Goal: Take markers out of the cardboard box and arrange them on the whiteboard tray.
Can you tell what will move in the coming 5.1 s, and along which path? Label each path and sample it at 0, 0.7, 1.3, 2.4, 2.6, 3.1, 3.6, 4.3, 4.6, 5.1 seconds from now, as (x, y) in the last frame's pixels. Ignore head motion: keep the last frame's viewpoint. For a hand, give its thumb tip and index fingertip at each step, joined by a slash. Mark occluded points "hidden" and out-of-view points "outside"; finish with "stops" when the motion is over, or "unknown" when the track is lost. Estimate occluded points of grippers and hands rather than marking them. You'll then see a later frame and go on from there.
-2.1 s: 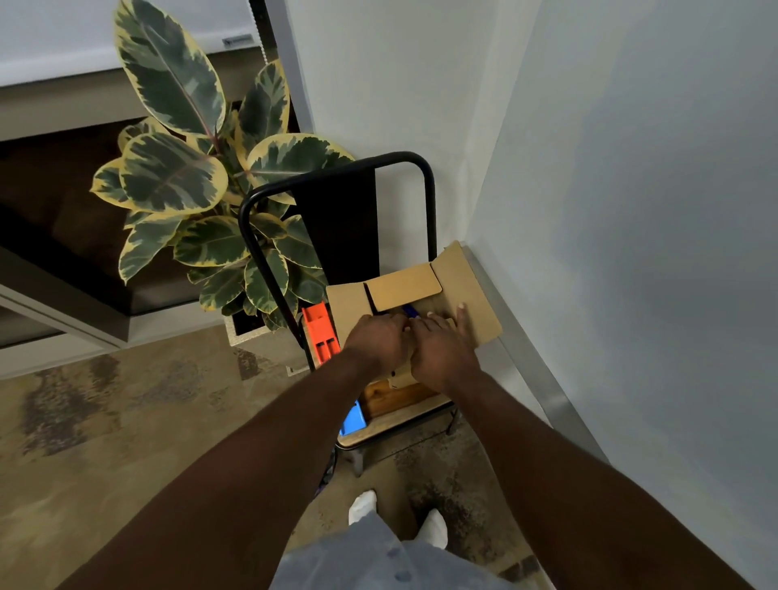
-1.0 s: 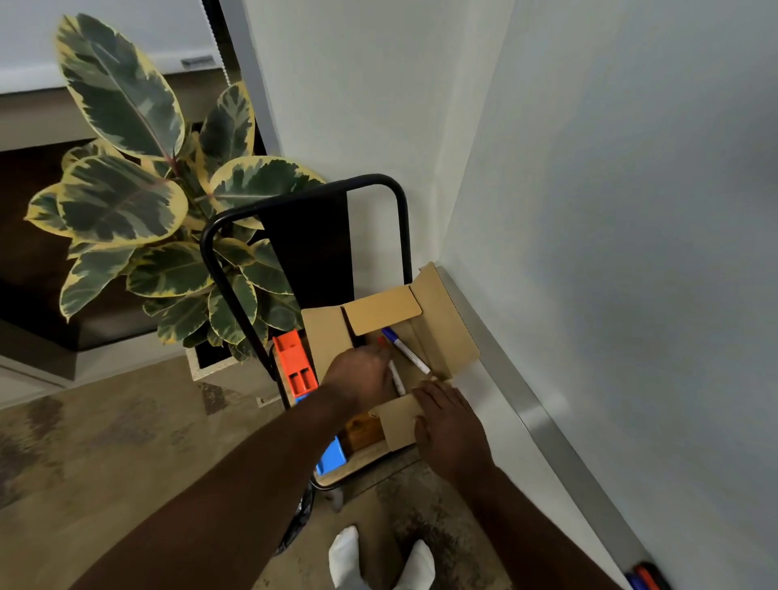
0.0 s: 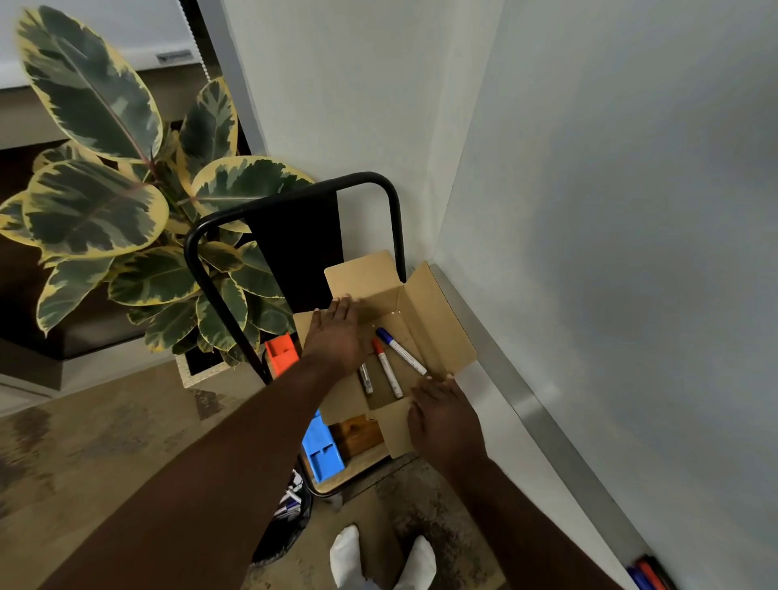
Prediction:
cardboard box: (387, 349) (388, 345) (394, 349) (392, 340) (391, 336) (396, 337) (390, 326) (391, 320) (379, 335) (379, 335)
bunch of three markers: (387, 362) (361, 342) (342, 342) (391, 371) (424, 384) (449, 400) (464, 377) (469, 517) outside outside
left hand: (361, 335)/(353, 295) (346, 358)/(324, 327) (346, 358)/(324, 326) (343, 355)/(327, 314) (381, 374)/(381, 338) (390, 434)/(396, 369) (388, 405)/(389, 373) (425, 416)/(447, 383) (493, 478)/(501, 467) outside
right hand: (412, 401)/(412, 387) (367, 373)/(388, 339) (359, 357)/(365, 358) (411, 370)/(421, 352) (432, 370)/(445, 352) (442, 384)/(460, 361) (460, 355)/(479, 336) (455, 449)/(467, 426) (523, 508)/(525, 478) outside

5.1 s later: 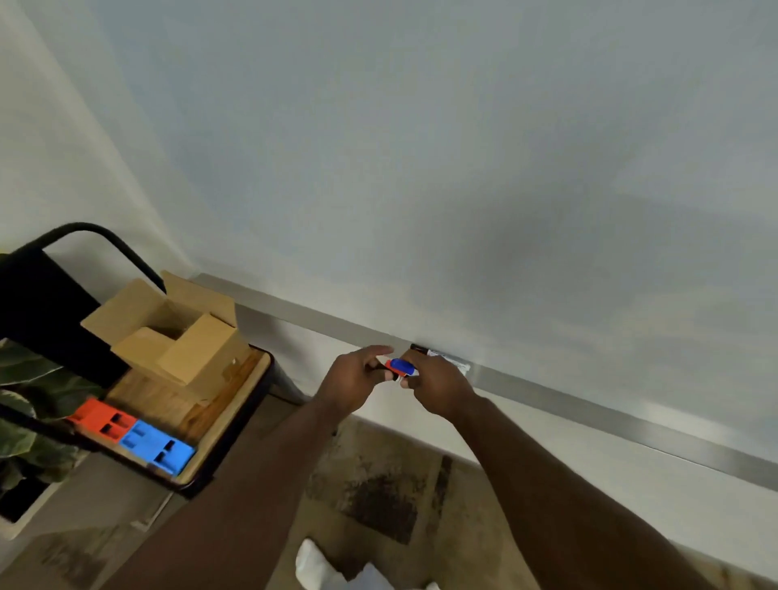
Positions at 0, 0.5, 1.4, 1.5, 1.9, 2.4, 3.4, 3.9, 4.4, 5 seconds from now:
bunch of three markers: (400, 367) (483, 388) (519, 387) (519, 390) (519, 392) (513, 391) (511, 388) (519, 390) (513, 386) (513, 386)
left hand: (390, 375)/(393, 360) (488, 390)/(493, 377) (507, 371)/(502, 369) (509, 372)/(504, 373) (496, 375)/(495, 381) (498, 378)/(495, 380) (490, 371)/(488, 369) (425, 344)/(412, 340) (425, 346)/(423, 349) (453, 378)/(433, 347)
right hand: (409, 384)/(399, 369) (497, 401)/(494, 397) (554, 401)/(554, 393) (554, 403)/(553, 395) (575, 399)/(561, 396) (567, 399)/(555, 390) (569, 401)/(555, 393) (497, 380)/(487, 371) (478, 375)/(474, 368) (468, 384)/(489, 360)

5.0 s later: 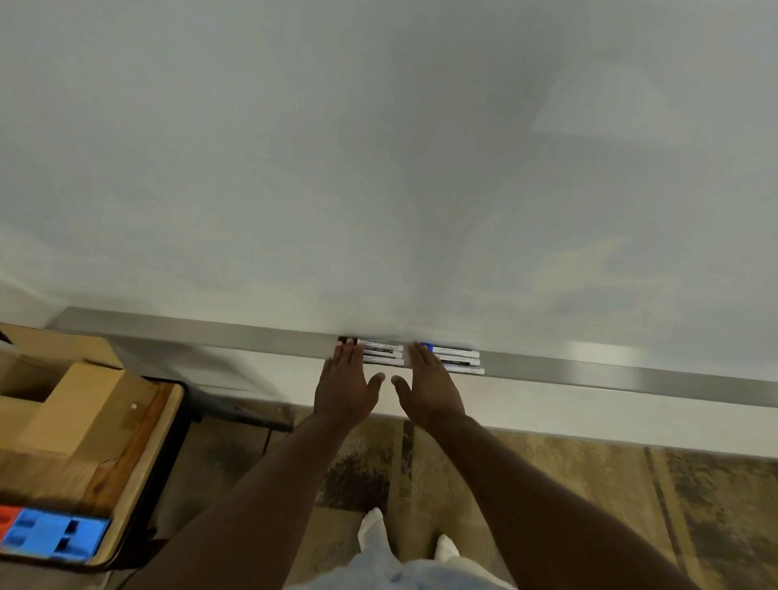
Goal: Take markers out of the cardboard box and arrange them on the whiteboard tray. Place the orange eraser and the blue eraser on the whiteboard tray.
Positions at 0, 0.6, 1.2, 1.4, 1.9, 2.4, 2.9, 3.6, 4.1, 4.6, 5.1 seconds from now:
orange eraser: (7, 522) (7, 522) (7, 522) (7, 522) (7, 522) (7, 522) (7, 522) outside outside (101, 511) (228, 435)
blue eraser: (56, 535) (56, 535) (56, 535) (56, 535) (56, 535) (56, 535) (56, 535) (42, 535) (51, 532) (157, 489) (304, 426)
left hand: (380, 370)/(355, 340) (401, 399)/(370, 367) (411, 418)/(368, 381) (404, 436)/(356, 398) (320, 498)/(262, 472) (170, 550)/(108, 528) (6, 589)/outside outside outside (63, 549)/(73, 500) (229, 459)/(223, 420)
right hand: (396, 374)/(414, 342) (468, 398)/(495, 365) (438, 413)/(458, 365) (425, 430)/(444, 374) (348, 487)/(361, 415) (196, 527)/(225, 443) (56, 564)/(107, 481) (21, 573)/(55, 503) (50, 557)/(62, 509) (162, 511)/(167, 468) (320, 447)/(319, 407)

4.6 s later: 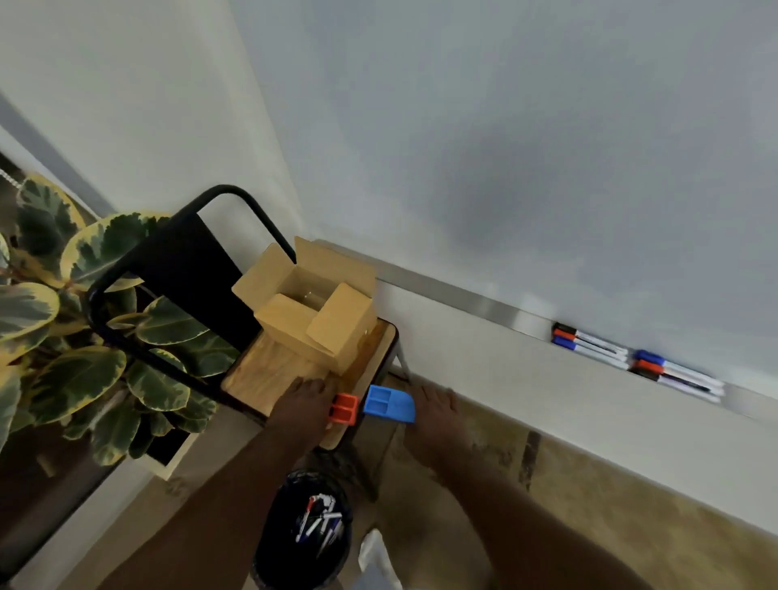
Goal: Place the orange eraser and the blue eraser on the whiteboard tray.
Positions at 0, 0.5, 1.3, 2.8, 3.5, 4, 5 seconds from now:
orange eraser: (337, 408) (457, 381) (530, 326) (509, 315) stops
blue eraser: (391, 405) (533, 395) (645, 384) (633, 364) (711, 382) outside outside
left hand: (328, 425)/(334, 390) (478, 399)/(470, 364) (534, 343)/(540, 320) (602, 366)/(597, 326) (694, 393)/(692, 356) (757, 428)/(760, 399) outside/(760, 395)
right hand: (407, 424)/(407, 390) (557, 419)/(556, 382) (668, 412)/(675, 372) (652, 390)/(661, 353) (743, 414)/(754, 376) outside outside

